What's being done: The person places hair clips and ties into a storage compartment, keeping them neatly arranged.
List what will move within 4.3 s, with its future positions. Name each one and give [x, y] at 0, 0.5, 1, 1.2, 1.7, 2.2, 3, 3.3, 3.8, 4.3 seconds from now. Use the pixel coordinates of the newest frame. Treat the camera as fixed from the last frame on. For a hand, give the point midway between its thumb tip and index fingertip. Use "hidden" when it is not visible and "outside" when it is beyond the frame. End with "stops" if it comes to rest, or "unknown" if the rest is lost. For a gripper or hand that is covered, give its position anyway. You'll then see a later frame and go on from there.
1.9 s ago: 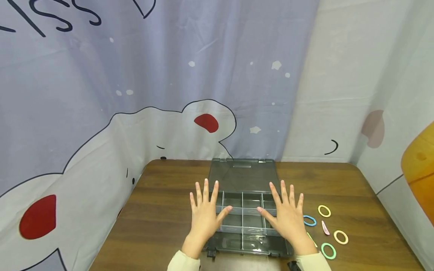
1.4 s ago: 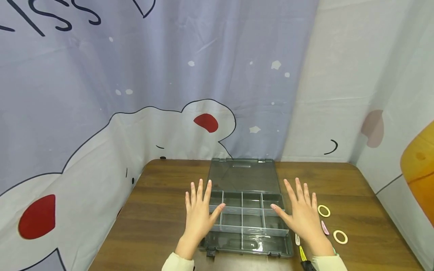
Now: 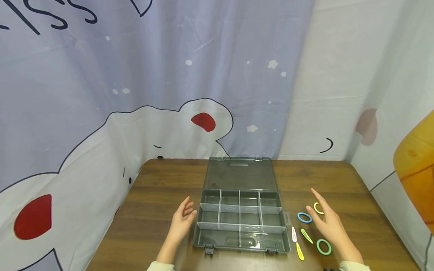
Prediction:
blue hair tie: [304, 218] [304, 218] [304, 218] [304, 218] [305, 218] [304, 220] [301, 208] [295, 199] [271, 189] [246, 185]
left hand: [191, 203] [192, 208] [195, 213] [196, 215] [196, 218] stops
right hand: [306, 196] [304, 203] [302, 208] [301, 210] [301, 215] [301, 216] [298, 205] [292, 195] [270, 186] [246, 182]

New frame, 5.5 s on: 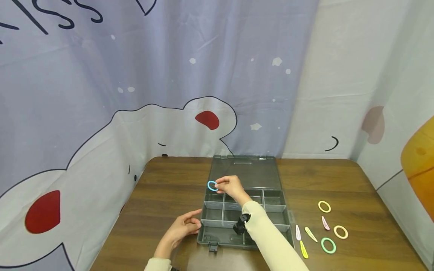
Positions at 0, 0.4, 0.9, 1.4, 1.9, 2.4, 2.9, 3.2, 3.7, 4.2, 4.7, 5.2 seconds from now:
blue hair tie: [213, 186] [210, 192] [210, 193] [210, 194] [214, 199] stops
right hand: [213, 184] [210, 188] [211, 190] [211, 190] [215, 185] [232, 178] [263, 177] [283, 178] [313, 186] [324, 195] [324, 203] [325, 206]

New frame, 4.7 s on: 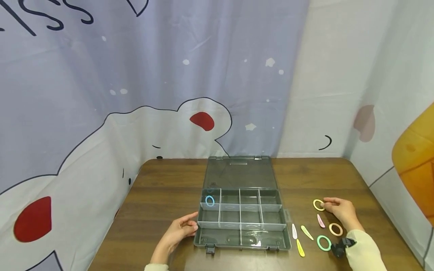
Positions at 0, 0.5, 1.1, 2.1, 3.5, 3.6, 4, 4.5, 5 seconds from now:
yellow hair tie: [319, 205] [320, 206] [321, 202] [299, 188] [243, 183] [240, 184] [231, 190] [226, 195] [226, 198]
right hand: [319, 201] [320, 204] [319, 199] [298, 184] [243, 180] [240, 182] [231, 187] [227, 192] [226, 194]

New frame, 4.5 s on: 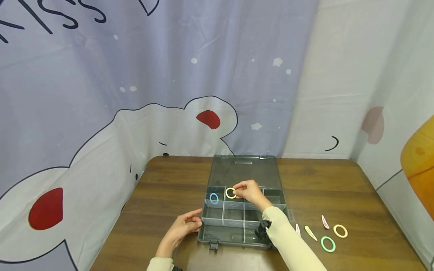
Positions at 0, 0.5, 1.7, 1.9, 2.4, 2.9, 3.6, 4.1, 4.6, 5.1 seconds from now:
yellow hair tie: [231, 193] [230, 196] [238, 202] stops
right hand: [231, 190] [230, 192] [269, 180] [281, 180] [305, 185] [329, 200] [337, 223] [335, 225] [336, 225] [335, 220]

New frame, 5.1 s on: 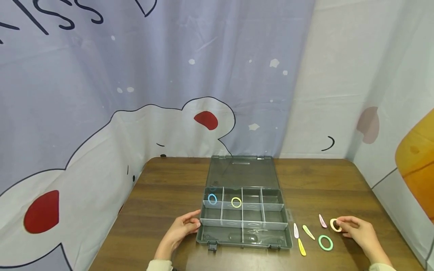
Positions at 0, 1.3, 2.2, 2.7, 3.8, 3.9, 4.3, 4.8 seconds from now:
cream hair tie: [336, 225] [297, 198] [243, 192] [221, 198] [207, 208] stops
right hand: [332, 219] [295, 193] [243, 188] [222, 194] [207, 205] stops

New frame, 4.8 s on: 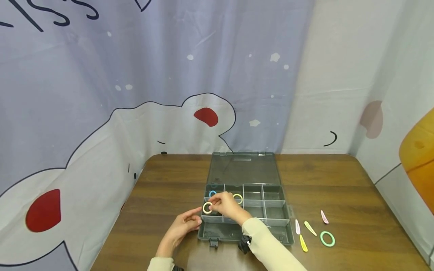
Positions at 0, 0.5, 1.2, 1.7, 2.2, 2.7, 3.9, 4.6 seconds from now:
green hair tie: [328, 239] [328, 239] [328, 239] [328, 239] [328, 239] [328, 239] [329, 239] [325, 230]
right hand: [207, 204] [214, 199] [249, 187] [282, 191] [314, 208] [326, 224] [325, 232] [320, 224]

